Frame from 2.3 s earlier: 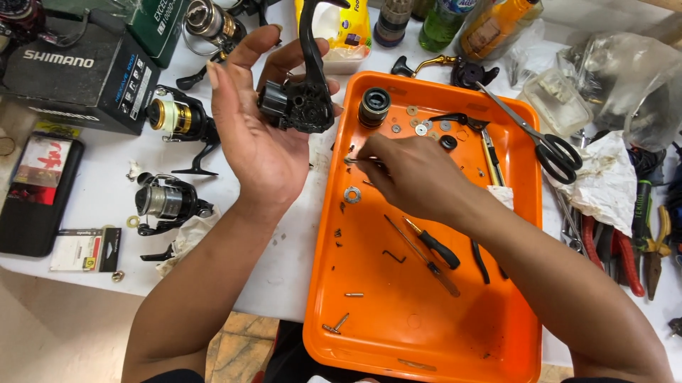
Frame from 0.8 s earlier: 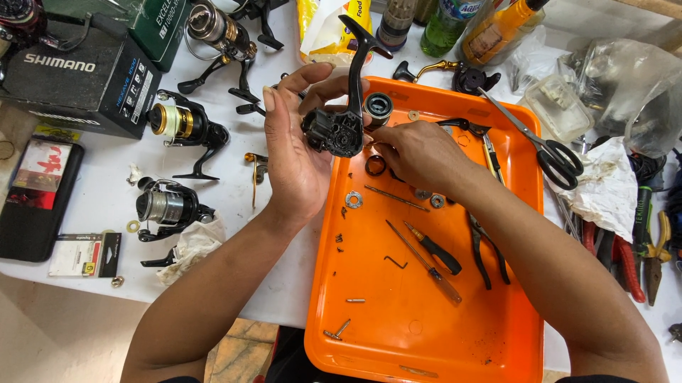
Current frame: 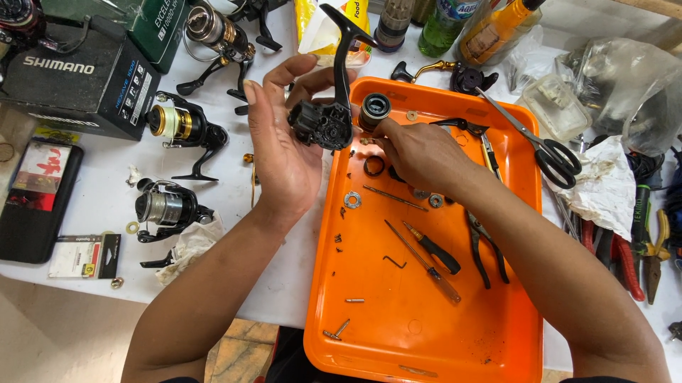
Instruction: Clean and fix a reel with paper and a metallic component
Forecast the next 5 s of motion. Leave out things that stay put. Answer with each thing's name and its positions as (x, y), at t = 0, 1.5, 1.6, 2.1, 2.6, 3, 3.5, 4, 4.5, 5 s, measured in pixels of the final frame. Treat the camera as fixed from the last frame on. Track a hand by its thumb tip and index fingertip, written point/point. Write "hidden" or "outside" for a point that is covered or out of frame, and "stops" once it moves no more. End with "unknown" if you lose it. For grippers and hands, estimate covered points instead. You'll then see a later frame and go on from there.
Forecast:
black fishing reel body: (328, 121) (308, 108) (323, 115) (415, 198) (427, 223) (422, 227) (425, 223) (424, 225) (435, 227) (436, 235)
metal tweezers: (375, 139) (404, 150) (419, 160) (482, 179) (506, 175) (497, 180) (497, 180) (507, 182) (531, 205) (528, 209)
left hand: (251, 90)/(314, 68) (219, 72)/(288, 43) (251, 83)/(307, 56) (392, 166)/(425, 140) (415, 198)/(439, 159) (414, 197)/(444, 168) (416, 184)/(446, 166) (422, 192)/(449, 165) (435, 256)/(456, 216) (440, 267)/(464, 224)
right hand: (381, 140)/(378, 136) (408, 156)/(409, 145) (417, 166)/(419, 159) (481, 189)/(479, 170) (503, 185)/(479, 180) (483, 187)/(482, 203) (484, 183)/(484, 207) (489, 191)/(487, 198) (506, 214)/(500, 190) (511, 220)/(503, 192)

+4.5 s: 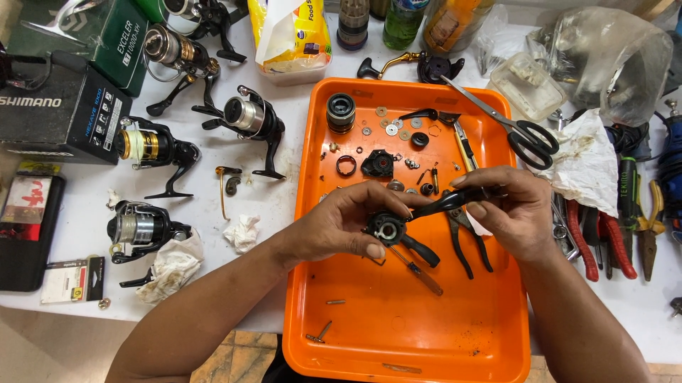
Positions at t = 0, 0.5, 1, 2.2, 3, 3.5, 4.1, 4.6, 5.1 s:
black fishing reel body: (392, 224) (393, 232) (397, 243) (403, 224) (402, 209) stops
metal tweezers: (490, 193) (488, 196) (483, 206) (482, 176) (450, 244) (450, 250) (451, 253) (439, 259) (449, 253)
left hand: (382, 255)/(406, 212) (390, 266)/(413, 220) (396, 277)/(416, 247) (400, 261)/(416, 210) (400, 237)/(409, 196) (405, 244)/(413, 202) (406, 245)/(409, 199) (406, 240)/(405, 198) (410, 239)/(410, 198)
right hand: (466, 204)/(460, 180) (471, 209)/(464, 182) (478, 218)/(468, 190) (454, 177)/(450, 153) (425, 220)/(420, 211) (429, 220)/(413, 222) (424, 218)/(416, 218) (427, 219)/(419, 220) (432, 214)/(423, 219)

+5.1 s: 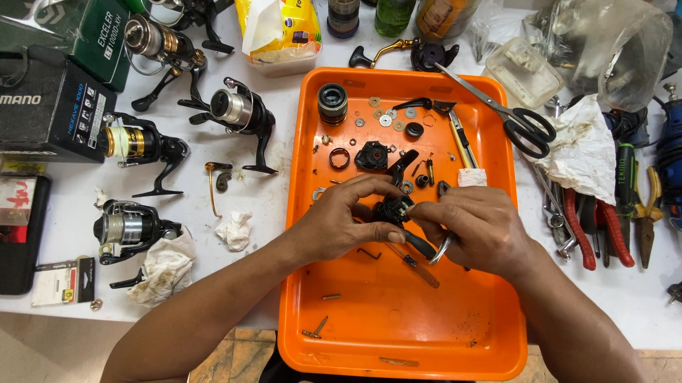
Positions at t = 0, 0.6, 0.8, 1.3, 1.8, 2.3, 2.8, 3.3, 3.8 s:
black fishing reel body: (394, 207) (394, 207) (394, 209) (395, 212) (394, 213) (393, 212) (394, 213) (393, 213) (373, 181)
metal tweezers: (443, 247) (428, 258) (442, 248) (446, 251) (448, 246) (444, 248) (443, 244) (450, 235) hidden
left hand: (403, 234)/(403, 191) (405, 235)/(403, 193) (405, 236)/(405, 193) (404, 238)/(408, 197) (404, 241)/(408, 199) (404, 239)/(408, 199) (401, 240)/(406, 199) (402, 242)/(404, 197) (391, 209)/(378, 165)
right hand: (425, 207)/(416, 213) (420, 219)/(415, 216) (419, 211)/(415, 215) (419, 217)/(414, 218) (419, 218)/(413, 218) (422, 219)/(416, 219) (418, 218)/(411, 216) (414, 218)/(409, 212) (440, 188)/(441, 176)

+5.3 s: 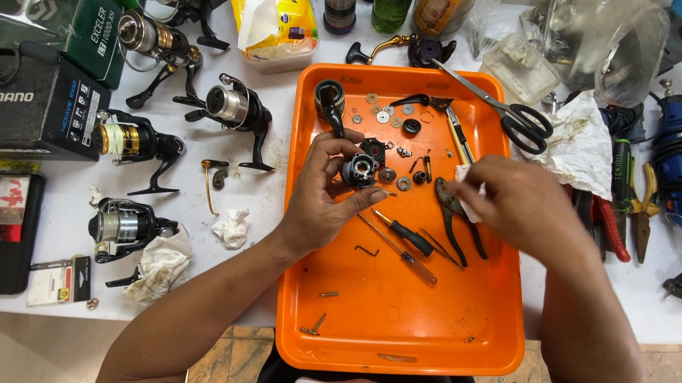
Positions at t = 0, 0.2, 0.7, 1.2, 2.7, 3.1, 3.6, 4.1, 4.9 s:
black fishing reel body: (357, 167) (358, 167) (360, 167) (362, 169) (357, 164) (360, 166) (371, 187) stops
metal tweezers: (440, 247) (440, 247) (440, 247) (440, 247) (432, 238) (441, 212) (426, 220) stops
left hand: (379, 194)/(359, 154) (380, 192)/(361, 155) (381, 194)/(360, 157) (383, 194)/(376, 153) (382, 197)/(368, 151) (378, 202)/(372, 156) (396, 221)/(387, 174) (395, 218)/(384, 177) (396, 215)/(382, 177)
right hand: (450, 190)/(466, 198) (497, 166)/(497, 152) (455, 198)/(461, 188) (435, 216)/(446, 205) (442, 246)/(450, 241) (445, 222)/(445, 210) (422, 225)/(425, 212) (420, 224)/(422, 219) (419, 226)/(421, 219)

